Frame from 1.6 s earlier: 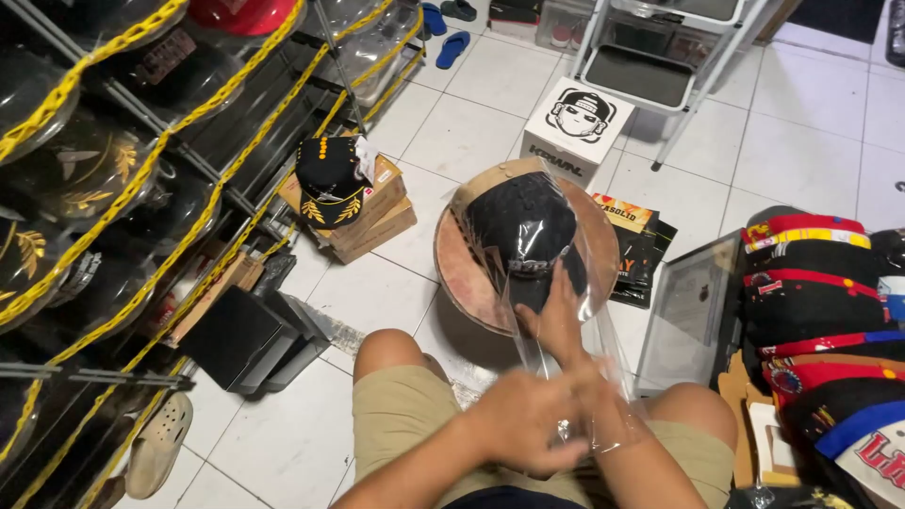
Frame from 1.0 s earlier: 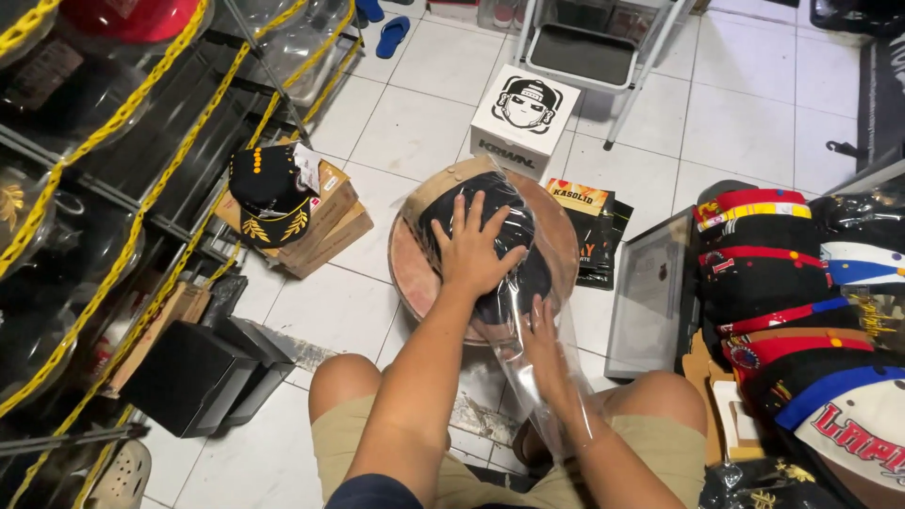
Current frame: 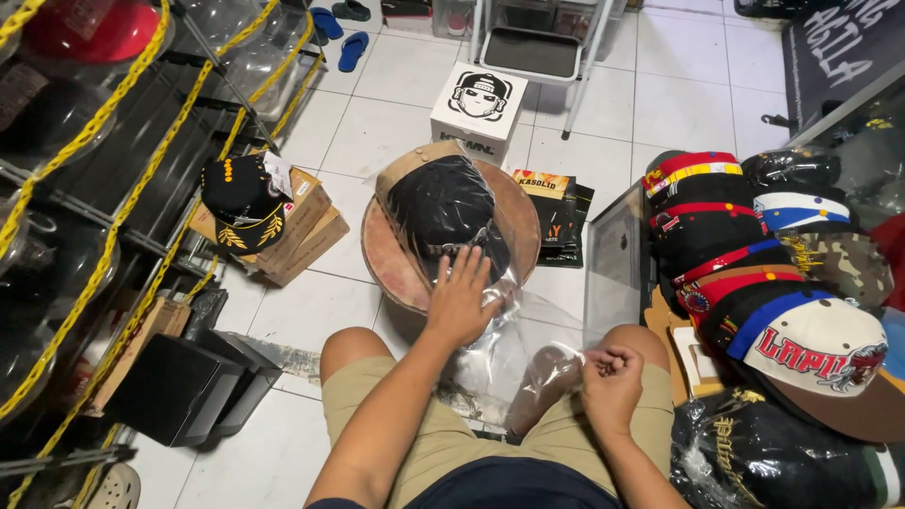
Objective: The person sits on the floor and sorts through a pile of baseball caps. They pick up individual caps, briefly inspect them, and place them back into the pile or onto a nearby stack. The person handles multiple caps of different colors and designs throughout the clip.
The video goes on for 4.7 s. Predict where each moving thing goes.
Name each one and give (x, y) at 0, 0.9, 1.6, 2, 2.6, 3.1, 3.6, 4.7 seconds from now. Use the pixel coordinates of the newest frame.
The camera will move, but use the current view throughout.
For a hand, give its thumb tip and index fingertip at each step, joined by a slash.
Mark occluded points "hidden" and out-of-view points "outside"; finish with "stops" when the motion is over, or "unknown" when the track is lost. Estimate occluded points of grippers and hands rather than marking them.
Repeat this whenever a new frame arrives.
black and tan caps in a clear plastic bag: (441, 219) (452, 219) (450, 220) (463, 208) (456, 214) stops
white LAPU cap with brown brim: (813, 353) (813, 353) (813, 353) (813, 353) (813, 353) (830, 383) outside (820, 376)
left hand: (497, 296)/(483, 256) (519, 387)/(496, 328) (469, 398)/(469, 374) (510, 311)/(490, 275) (493, 349)/(479, 289) unknown
right hand: (586, 359)/(609, 349) (555, 363)/(562, 360) (587, 354)/(588, 357) (578, 379)/(582, 380) (902, 413)/outside outside outside (898, 434)/(900, 440)

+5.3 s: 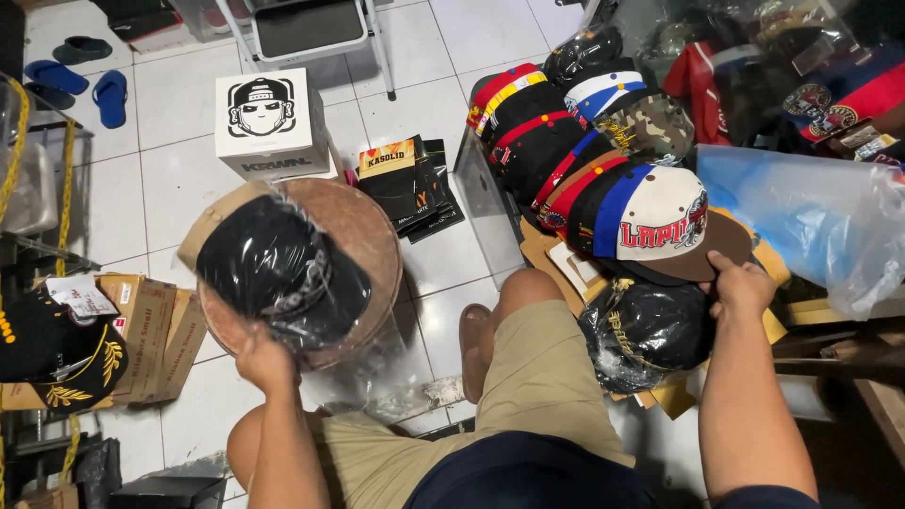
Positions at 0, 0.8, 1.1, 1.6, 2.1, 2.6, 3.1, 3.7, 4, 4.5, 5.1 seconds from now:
black and tan caps in a clear plastic bag: (269, 264) (255, 295) (255, 286) stops
white LAPU cap with brown brim: (665, 223) (661, 214) (690, 185) stops
black cap with white wing embroidery: (520, 113) (520, 113) (520, 113) (520, 113) (509, 108) (516, 111) (514, 100) (509, 79) stops
left hand: (258, 332)/(269, 332) (315, 327)/(242, 327) (334, 314)/(277, 294) (331, 311)/(281, 289) (334, 310)/(285, 289) (332, 311)/(282, 288) (331, 324)/(283, 296) (403, 277)/(383, 257) (429, 279)/(417, 255) (436, 303)/(429, 285) (452, 270)/(448, 251)
right hand: (720, 254)/(726, 264) (677, 220)/(699, 204) (568, 145)/(570, 132) (511, 102)/(519, 99) (526, 123)/(522, 89) (539, 120)/(541, 102) (540, 96)/(540, 81) (528, 113)/(521, 97) (538, 131)/(541, 126) (544, 142)/(527, 94) (530, 120)/(533, 109)

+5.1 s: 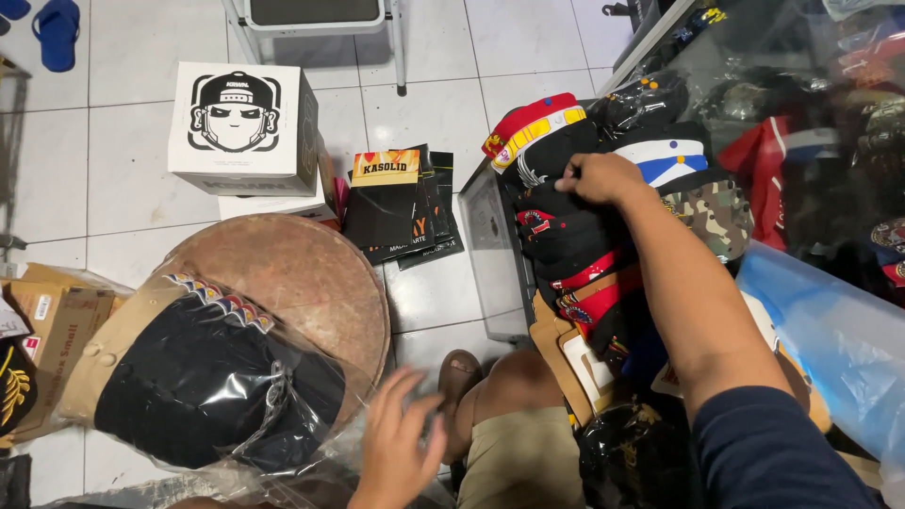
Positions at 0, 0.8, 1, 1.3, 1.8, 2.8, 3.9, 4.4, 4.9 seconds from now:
black and tan caps in a clear plastic bag: (191, 379) (191, 379) (191, 379) (191, 379) (191, 379) (191, 379) (191, 379) (191, 379) (203, 357)
black cap with red, yellow and green stripes: hidden (547, 182) (541, 177) (548, 183) (586, 146) (531, 309) (599, 338) (463, 366) (355, 250)
black cap with white wing embroidery: (547, 160) (528, 172) (526, 164) (535, 168) (578, 117) (508, 282) (425, 452) (398, 367) (281, 261)
left hand: (442, 420)/(441, 396) (561, 247)/(550, 206) (556, 241)/(547, 201) (522, 180)/(516, 159) (521, 156)/(529, 149) (499, 358)/(503, 322) (346, 423)/(402, 368) (363, 395)/(412, 353) (262, 376)/(217, 340)
right hand: (566, 197)/(571, 181) (556, 192)/(557, 174) (561, 179)/(563, 171) (555, 196)/(557, 183) (593, 176)/(608, 171) (572, 368)/(617, 345) (587, 388)/(581, 387) (516, 381)/(521, 367) (400, 277)/(429, 263)

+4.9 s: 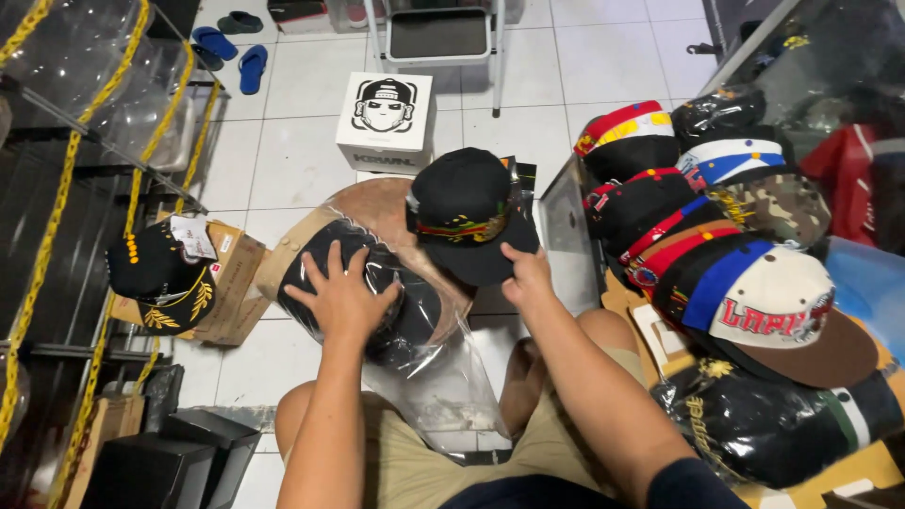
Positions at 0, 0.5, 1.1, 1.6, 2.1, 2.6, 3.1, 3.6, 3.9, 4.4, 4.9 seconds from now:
black and tan caps in a clear plastic bag: (344, 280) (337, 287) (327, 291) stops
white LAPU cap with brown brim: (778, 307) (778, 307) (778, 307) (796, 313) (766, 309) (803, 298) (871, 180) (781, 169) stops
blue cap with yellow lettering: (718, 283) (718, 283) (718, 283) (719, 281) (702, 279) (724, 267) (778, 165) (702, 174) stops
black cap with red, yellow and green stripes: (467, 209) (411, 211) stops
black cap with white wing embroidery: (419, 202) (370, 205) hidden hidden hidden hidden hidden hidden hidden hidden hidden
black cap with red, yellow and green stripes: hidden hidden hidden hidden hidden hidden (727, 286) (727, 286) (728, 289) (722, 291) (584, 217)
left hand: (394, 288)/(365, 257) (391, 298)/(363, 264) (422, 298)/(393, 268) (609, 442)/(622, 393) (607, 445)/(618, 397) (610, 442)/(620, 394) (616, 435)/(624, 387) (615, 437)/(623, 389) (612, 440)/(622, 390) (600, 446)/(608, 396) (523, 388)/(502, 333)
right hand: (498, 237)/(521, 232) (453, 246)/(482, 239) (752, 332)/(791, 335) (885, 382)/(897, 381) (837, 368)/(853, 371) (864, 349)/(864, 349) outside (823, 230)/(849, 215) (814, 337)/(858, 339) (802, 340)/(808, 350) (632, 275)/(643, 281)

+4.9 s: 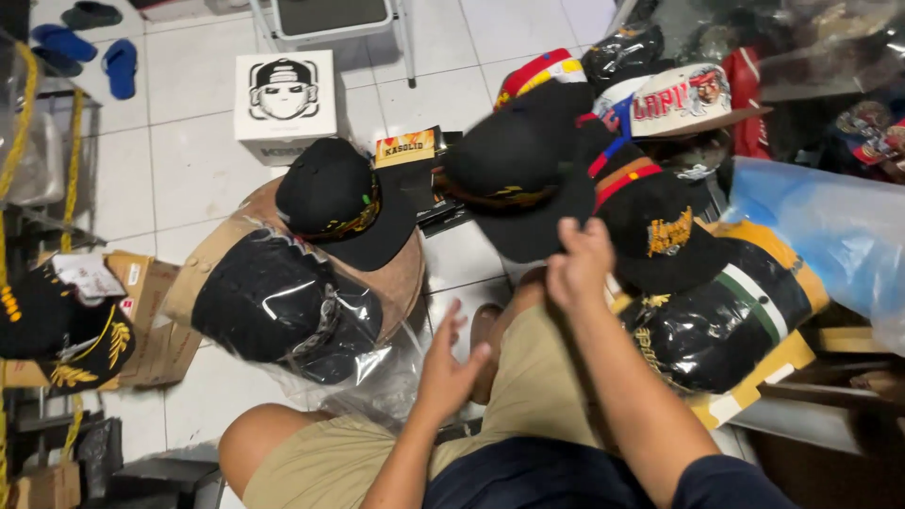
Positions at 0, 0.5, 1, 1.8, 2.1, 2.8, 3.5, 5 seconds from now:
black cap with red, yellow and green stripes: (516, 173) (356, 198) (342, 193) (326, 198) stops
black cap with gold lettering: (658, 230) (658, 230) (658, 230) (640, 220) (646, 217) (637, 216) (733, 100) (681, 101)
red cap with blue emblem: (622, 181) (622, 181) (622, 181) (622, 181) (622, 181) (622, 181) (622, 181) (632, 210)
left hand: (486, 354)/(456, 305) (405, 289)/(360, 253) (370, 265)/(357, 224) (586, 321)/(572, 292) stops
right hand: (571, 222)/(582, 226) (422, 228)/(429, 224) (491, 252)/(509, 224) (671, 243)/(708, 249) (650, 248)/(688, 234) (689, 227)/(710, 216) (803, 124)/(802, 127) (659, 225)/(672, 220)

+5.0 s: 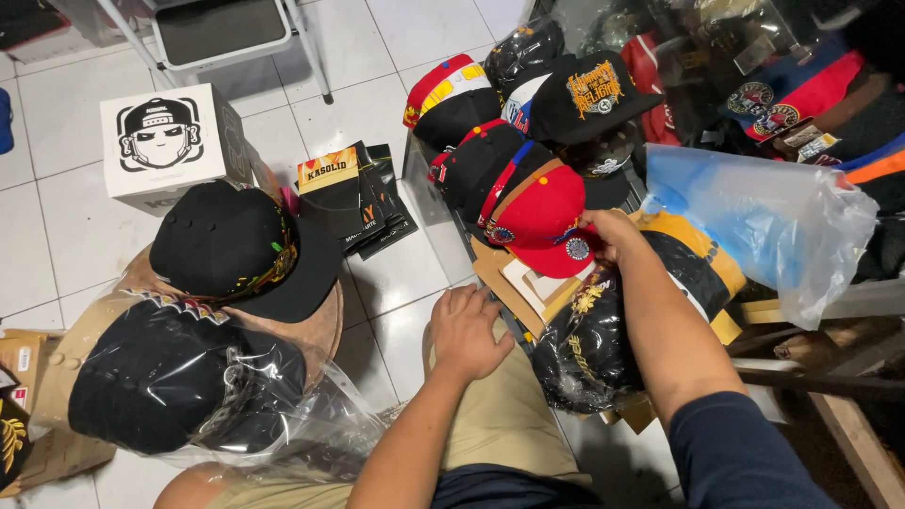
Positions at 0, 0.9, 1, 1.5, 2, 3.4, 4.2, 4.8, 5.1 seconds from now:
red cap with blue emblem: (544, 219) (512, 252) (478, 262) (430, 261) (419, 252) (416, 260) (329, 261) (331, 233) (324, 249)
red cap with blue emblem and yellow sun: hidden hidden hidden (479, 125) (447, 156) (521, 36) (391, 288) (396, 268) (391, 280)
left hand: (513, 332)/(499, 307) (503, 308)/(488, 285) (481, 306)/(471, 286) (440, 300)/(433, 288) (429, 302)/(431, 290) (427, 302)/(431, 288) (341, 295)/(385, 263) (335, 305)/(369, 274) (335, 304)/(351, 283)
right hand: (581, 225)/(594, 217) (566, 268)/(567, 251) (538, 279)/(538, 260) (472, 166)/(461, 144) (476, 147)/(460, 127) (542, 92)/(575, 65) (373, 301)/(385, 212) (450, 298)/(458, 278) (449, 303)/(460, 280)

